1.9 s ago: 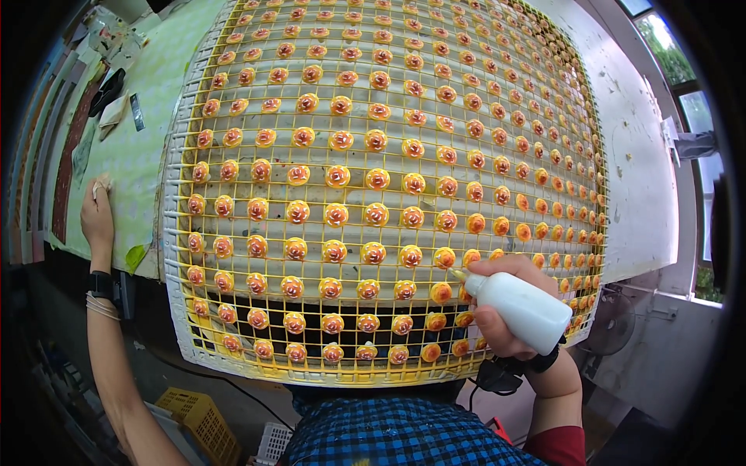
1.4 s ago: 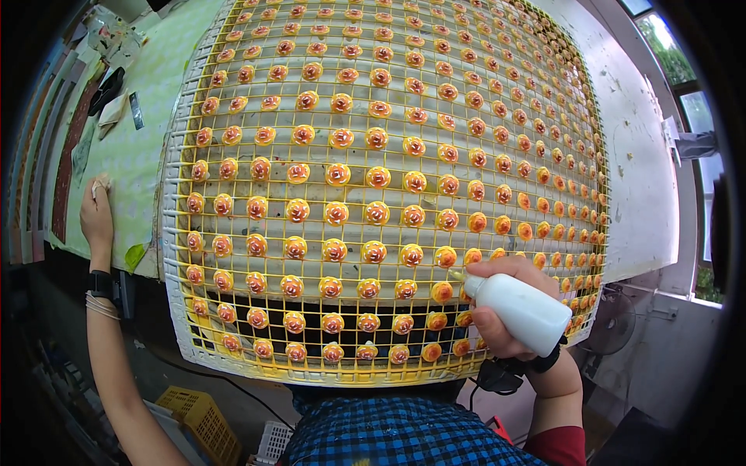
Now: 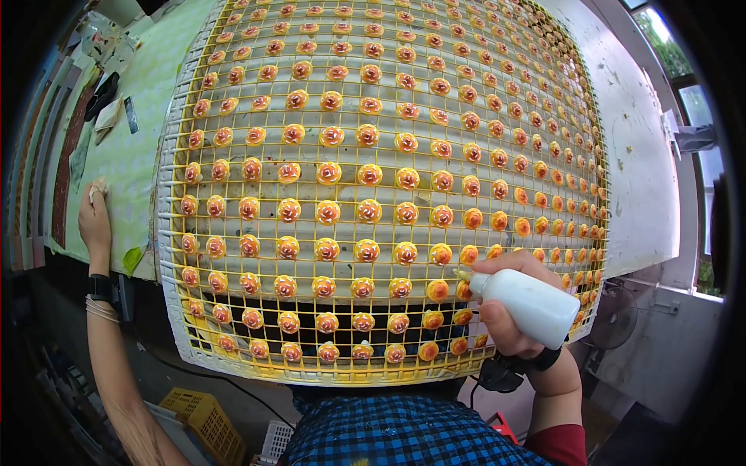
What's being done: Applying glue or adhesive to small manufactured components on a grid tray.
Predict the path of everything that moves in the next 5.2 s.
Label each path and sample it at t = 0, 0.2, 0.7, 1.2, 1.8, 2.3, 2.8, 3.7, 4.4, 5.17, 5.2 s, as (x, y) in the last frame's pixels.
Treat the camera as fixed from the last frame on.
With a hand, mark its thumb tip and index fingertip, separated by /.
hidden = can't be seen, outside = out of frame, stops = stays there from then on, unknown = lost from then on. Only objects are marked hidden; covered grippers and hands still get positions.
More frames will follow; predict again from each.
white squeeze glue bottle: (528, 306) (528, 306) (534, 301) (535, 297) (531, 292) (534, 291) (528, 290) (532, 290) stops
right hand: (481, 306)/(486, 274) (485, 302)/(487, 274) (493, 296)/(493, 269) (492, 292)/(492, 270) (485, 289)/(490, 255) (489, 287)/(491, 259) (486, 290)/(485, 258) (486, 290)/(487, 260) (490, 286)/(489, 259) stops

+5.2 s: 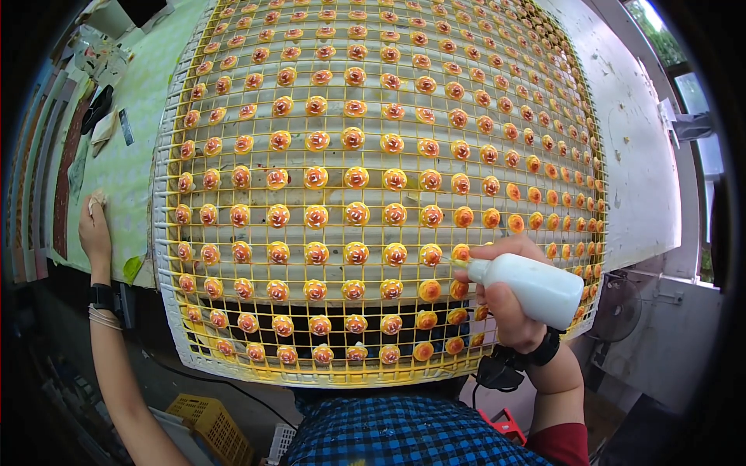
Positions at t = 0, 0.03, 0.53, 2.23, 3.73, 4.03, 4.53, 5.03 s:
white squeeze glue bottle: (532, 290) (531, 290) (530, 292) (530, 293) (503, 343) stops
right hand: (486, 285)/(484, 261) (486, 287)/(484, 261) (482, 292)/(481, 265) (484, 292)/(483, 266) (457, 337)/(471, 297) (452, 339)/(467, 297) (454, 344)/(467, 297) (453, 346)/(466, 302)

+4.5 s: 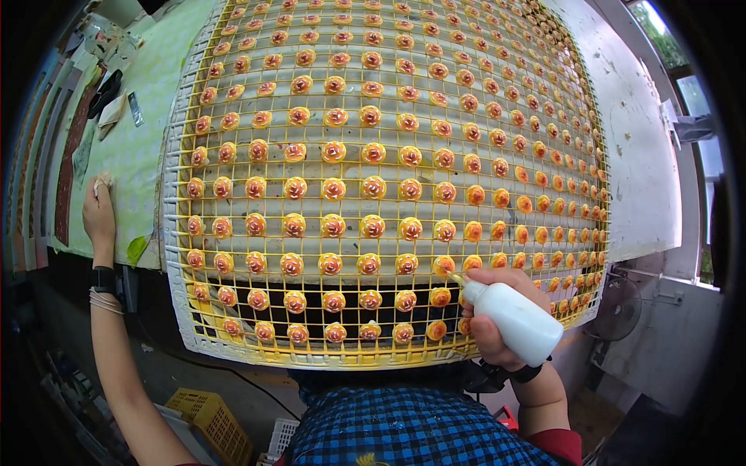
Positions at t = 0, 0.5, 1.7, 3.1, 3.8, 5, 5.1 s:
white squeeze glue bottle: (518, 322) (516, 323) (526, 324) (535, 321) (532, 315) (462, 414) (419, 416)
small crumpled wiping tissue: (103, 181) (103, 180) (102, 181) (102, 180) (105, 178) (273, 363) (274, 362)
left hand: (104, 182)/(107, 177) (103, 183)/(104, 177) (105, 183)/(104, 176) (105, 183)/(104, 176) (107, 181)/(109, 175) (273, 365)/(269, 356) (275, 364)/(270, 353)
right hand: (468, 320)/(480, 274) (467, 322)/(479, 279) (484, 321)/(488, 286) (496, 316)/(497, 282) (494, 307)/(496, 277) (419, 433)/(414, 421) (383, 428)/(368, 419)

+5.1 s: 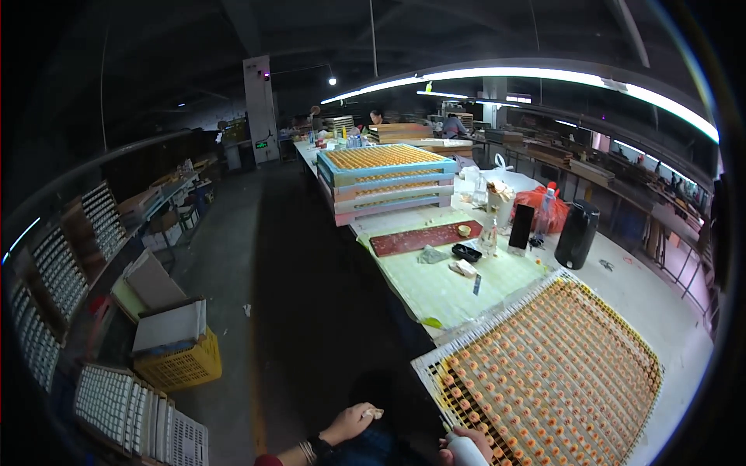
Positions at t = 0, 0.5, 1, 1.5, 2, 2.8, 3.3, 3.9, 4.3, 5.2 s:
white squeeze glue bottle: (466, 453) (362, 354) (283, 252) (268, 233) (283, 190) (270, 165) (281, 155) (283, 153) (283, 151) (306, 143)
small crumpled wiping tissue: (375, 412) (373, 370) (279, 276) (257, 241) (271, 197) (264, 177) (274, 164) (278, 158) (278, 158) (305, 145)
left hand: (376, 413)/(380, 409) (372, 367)/(374, 377) (271, 274)/(282, 276) (254, 242)/(266, 241) (270, 198)/(275, 200) (262, 176)/(262, 179) (273, 164)/(273, 165) (278, 157)/(278, 159) (278, 157)/(277, 159) (304, 144)/(304, 146)
right hand: (446, 445)/(454, 431) (368, 369)/(381, 355) (270, 255)/(280, 252) (261, 235)/(264, 229) (277, 191)/(275, 191) (266, 166)/(267, 167) (281, 153)/(280, 157) (283, 151)/(285, 154) (284, 150)/(284, 152) (305, 142)/(308, 143)

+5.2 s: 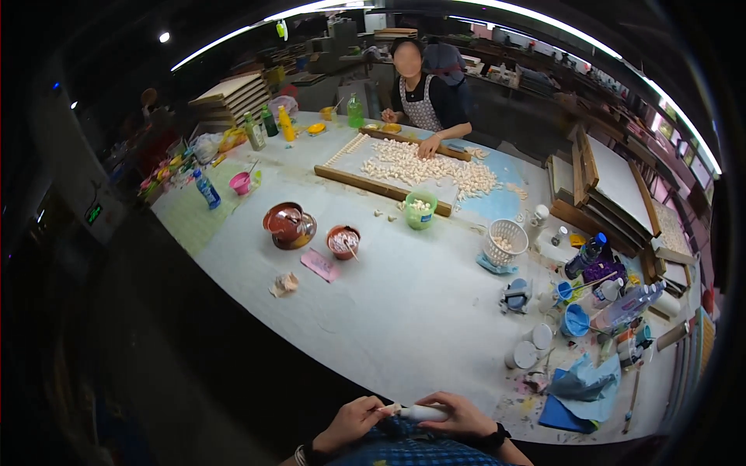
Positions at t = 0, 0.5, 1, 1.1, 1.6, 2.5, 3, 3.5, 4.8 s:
white squeeze glue bottle: (424, 414) (370, 362) (358, 352) (357, 349) (359, 318) (377, 313) (376, 318) (377, 330) (381, 356)
small crumpled wiping tissue: (392, 409) (347, 353) (339, 338) (339, 333) (345, 316) (355, 306) (352, 309) (349, 326) (356, 341)
left hand: (394, 411)/(389, 409) (344, 350)/(345, 353) (337, 336)/(339, 339) (336, 332)/(338, 335) (342, 313)/(345, 321) (355, 300)/(356, 311) (350, 305)/(352, 314) (346, 318)/(348, 327) (356, 338)/(357, 345)
right hand: (429, 424)/(427, 404) (362, 370)/(376, 356) (351, 359)/(367, 346) (349, 355)/(366, 343) (347, 328)/(366, 310) (359, 317)/(368, 305) (361, 324)/(369, 311) (362, 338)/(364, 326) (363, 360)/(372, 345)

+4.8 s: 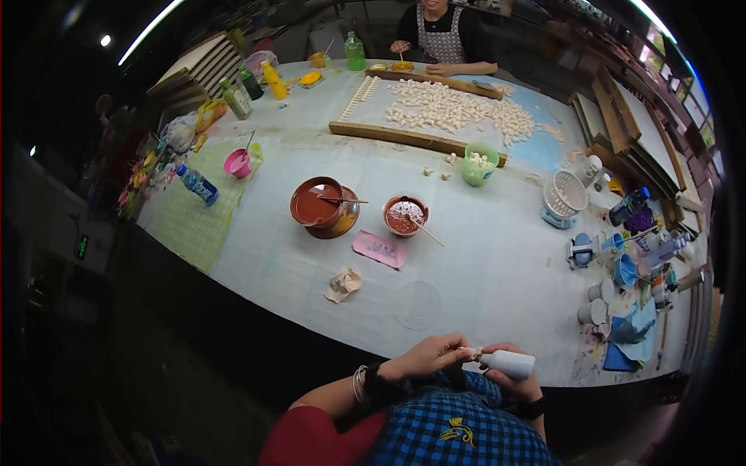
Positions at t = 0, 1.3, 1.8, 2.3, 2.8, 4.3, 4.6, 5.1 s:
white squeeze glue bottle: (508, 365) (503, 355) (503, 349) stops
small crumpled wiping tissue: (472, 353) (467, 345) (468, 341) stops
left hand: (475, 351)/(471, 355) (468, 344)/(468, 348) (469, 339)/(468, 343) stops
right hand: (491, 375)/(493, 354) (486, 364)/(488, 344) (487, 359)/(487, 339) stops

